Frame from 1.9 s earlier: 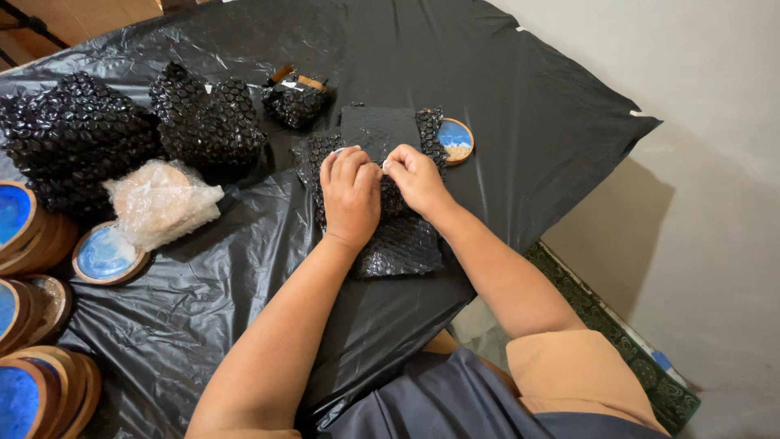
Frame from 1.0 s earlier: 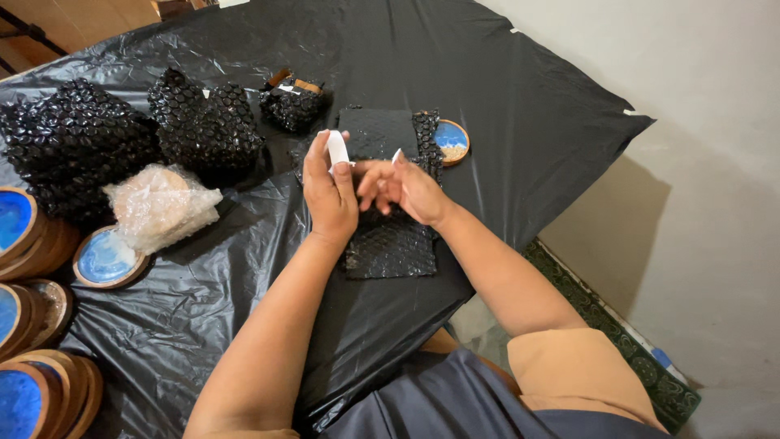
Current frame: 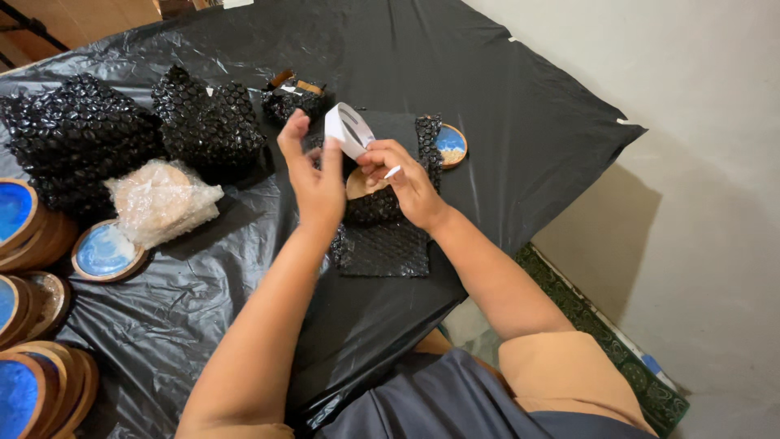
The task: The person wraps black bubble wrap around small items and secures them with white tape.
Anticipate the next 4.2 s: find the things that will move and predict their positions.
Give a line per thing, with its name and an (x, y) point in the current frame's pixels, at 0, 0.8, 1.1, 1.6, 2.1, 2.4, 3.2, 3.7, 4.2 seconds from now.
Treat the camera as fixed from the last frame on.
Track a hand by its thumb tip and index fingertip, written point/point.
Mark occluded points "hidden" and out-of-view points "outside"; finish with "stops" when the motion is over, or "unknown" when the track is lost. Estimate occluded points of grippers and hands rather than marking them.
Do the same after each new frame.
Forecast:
white tape roll: (349, 130) (372, 111) (432, 112) (426, 121) stops
wooden coasters in black bubble wrap: (372, 195) (388, 192) (385, 187) (379, 185) (375, 185) (375, 183) (376, 182) (376, 181) (383, 176)
small strip of white tape: (392, 172) (420, 143) (419, 154) (416, 172) hidden hidden (379, 176) (384, 171) (381, 162)
left hand: (331, 143)/(305, 122) (366, 168)/(347, 120) (348, 168)/(346, 136) (352, 167)/(350, 142) (349, 169)/(349, 143) (356, 171)/(355, 172) (367, 192)/(372, 171) (369, 190)/(367, 185) (370, 185)/(364, 186)
right hand: (395, 171)/(360, 160) (418, 145)/(378, 138) (428, 129)/(431, 139) (410, 163)/(399, 139) (365, 173)/(371, 156) (368, 163)/(380, 154) (380, 175)/(387, 174) (382, 168)/(375, 159) (382, 163)/(380, 160)

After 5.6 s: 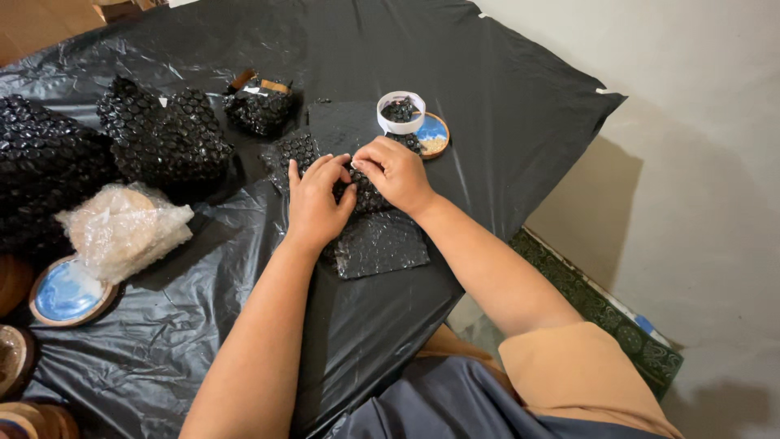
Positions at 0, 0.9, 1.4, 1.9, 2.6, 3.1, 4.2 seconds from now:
small strip of white tape: (355, 165) hidden hidden hidden hidden hidden (364, 196)
left hand: (352, 190)/(345, 185) (354, 191)/(348, 186) (353, 190)/(355, 185) (354, 190)/(356, 185) (353, 191)/(356, 186) (352, 191)/(357, 185) (335, 199)/(329, 163)
right hand: (355, 161)/(354, 162) (360, 185)/(361, 185) (362, 187)/(364, 186) (376, 191)/(370, 190) (376, 189)/(366, 186) (370, 194)/(370, 196) (392, 168)/(400, 162)

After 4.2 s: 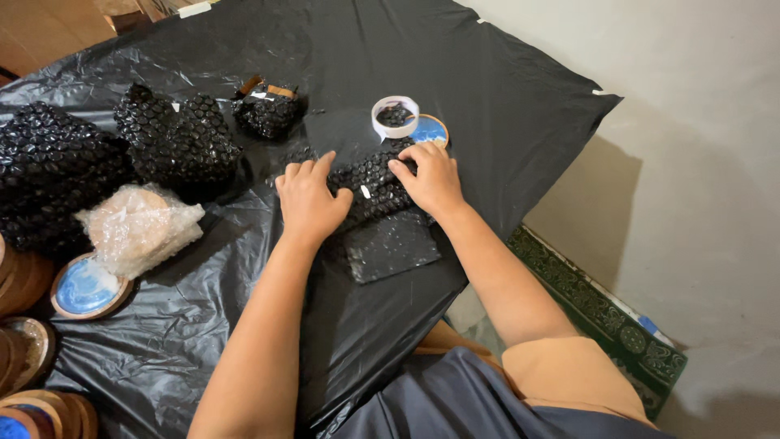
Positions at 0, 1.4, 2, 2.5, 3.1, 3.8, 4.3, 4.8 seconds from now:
white tape roll: (395, 117) (377, 121) (382, 107) (346, 139) (332, 132) (347, 138) stops
wooden coasters in black bubble wrap: (369, 189) (370, 209) (371, 196) (369, 202) stops
small strip of white tape: (366, 191) (372, 210) (365, 197) stops
left hand: (338, 195)/(332, 160) (354, 201)/(343, 185) (352, 178)/(344, 166) (352, 172)/(345, 159) (341, 166)/(342, 162) (349, 171)/(353, 158) (356, 164)/(362, 156) (353, 160)/(359, 156)
right hand: (392, 164)/(400, 159) (401, 145)/(398, 141) (388, 125)/(389, 119) (351, 166)/(352, 159) (358, 157)/(362, 151) (364, 154)/(361, 154) (360, 163)/(360, 163) (362, 160)/(362, 154)

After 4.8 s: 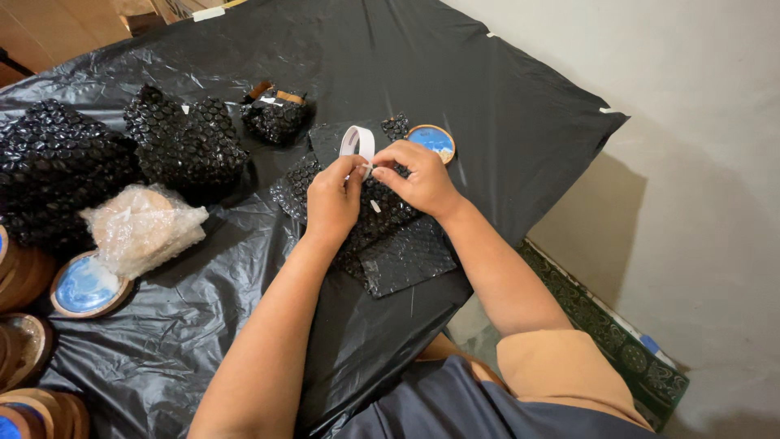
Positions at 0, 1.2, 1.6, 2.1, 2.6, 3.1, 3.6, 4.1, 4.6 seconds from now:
white tape roll: (357, 146) (336, 157) (343, 160) (336, 149) (335, 139) (341, 155) (350, 148) (383, 132) (374, 142)
small strip of white tape: hidden hidden (377, 160) (400, 143) (387, 160) (385, 159) (398, 147) hidden hidden
left hand: (362, 169)/(368, 165) (365, 168)/(367, 173) (366, 167)/(367, 172) (350, 160)/(352, 164) (341, 151)/(340, 156) (349, 154)/(350, 146) (369, 181)/(365, 141) (364, 188)/(361, 179) (366, 197)/(355, 178)
right hand: (372, 170)/(372, 164) (373, 159)/(372, 166) (378, 152)/(379, 158) (402, 138)/(406, 142) (387, 151)/(347, 171) (392, 149)/(362, 167) (408, 136)/(359, 157) (388, 151)/(399, 157) (401, 140)/(398, 144)

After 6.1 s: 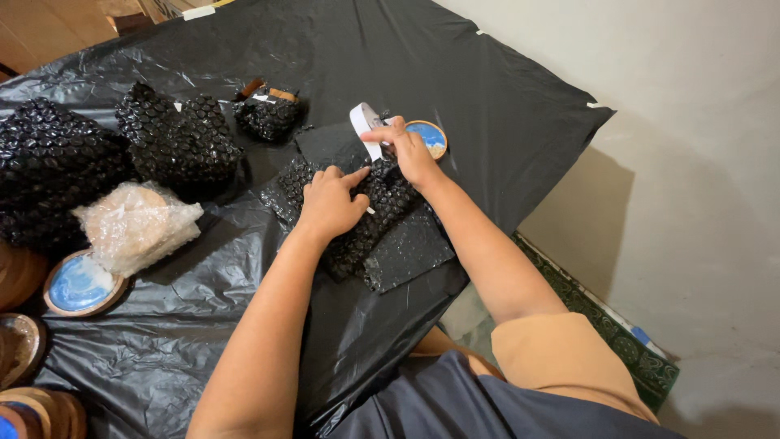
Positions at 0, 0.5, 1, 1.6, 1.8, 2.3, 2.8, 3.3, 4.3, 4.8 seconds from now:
white tape roll: (368, 128) (398, 99) (391, 125) (391, 116) stops
wooden coasters in black bubble wrap: (372, 212) (366, 214) (355, 204) (307, 151) (275, 135) (337, 161) (377, 187) (375, 190) (342, 165) (338, 164)
small strip of white tape: (369, 210) (368, 212) (364, 208) (318, 149) (281, 133) (339, 147) (384, 181) (381, 184) hidden hidden
small strip of white tape: hidden hidden hidden (389, 152) (392, 169) hidden hidden hidden (388, 234) (387, 224)
left hand: (361, 198)/(366, 173) (359, 201)/(352, 162) (349, 197)/(341, 173) (298, 149)/(283, 147) (261, 141)/(245, 145) (322, 151)/(303, 153) (375, 176)/(347, 162) (349, 160)/(347, 165) (295, 152)/(318, 157) (309, 146)/(311, 153)
right hand: (396, 120)/(362, 136) (400, 118)/(384, 122) (409, 119)/(383, 128) (395, 145)/(368, 193) (397, 157)/(371, 219) (424, 117)/(384, 150) (384, 136)/(403, 116) (397, 126)/(392, 106) (393, 245)/(365, 178) (391, 234)/(364, 171)

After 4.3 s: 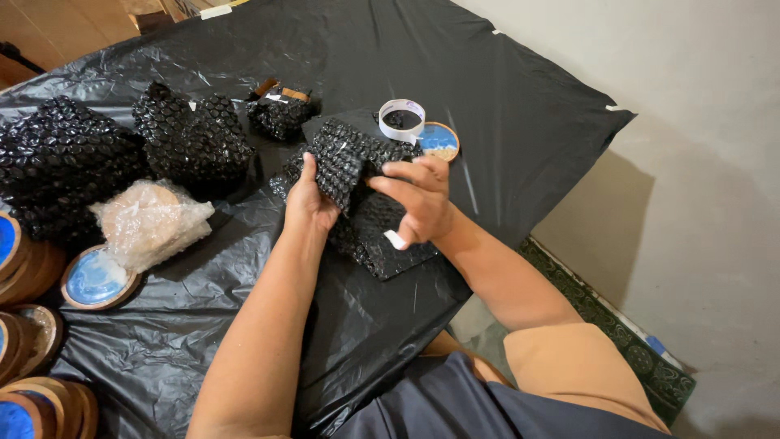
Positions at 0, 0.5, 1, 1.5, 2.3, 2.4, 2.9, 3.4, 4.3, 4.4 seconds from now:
wooden coasters in black bubble wrap: (351, 167) (348, 166) (371, 197) (372, 200) (377, 208) (377, 208) (380, 213) stops
small strip of white tape: (395, 239) (394, 228) (428, 120) (414, 130) (423, 129) (425, 127) (404, 154) (390, 151) (384, 155) (379, 161)
left hand: (305, 152)/(327, 157) (319, 146)/(321, 153) (360, 164)/(353, 160) (360, 163)/(355, 158) (362, 178)/(360, 159) (360, 183)/(361, 163) (353, 188)/(364, 169) (356, 184)/(368, 172) (366, 185)/(371, 171) (367, 186)/(371, 171)
right hand: (399, 250)/(373, 181) (397, 239)/(372, 174) (436, 115)/(388, 113) (421, 127)/(376, 128) (438, 129)/(388, 124) (442, 125)/(389, 121) (406, 158)/(380, 124) (398, 147)/(368, 137) (386, 151)/(377, 142) (377, 162)/(377, 151)

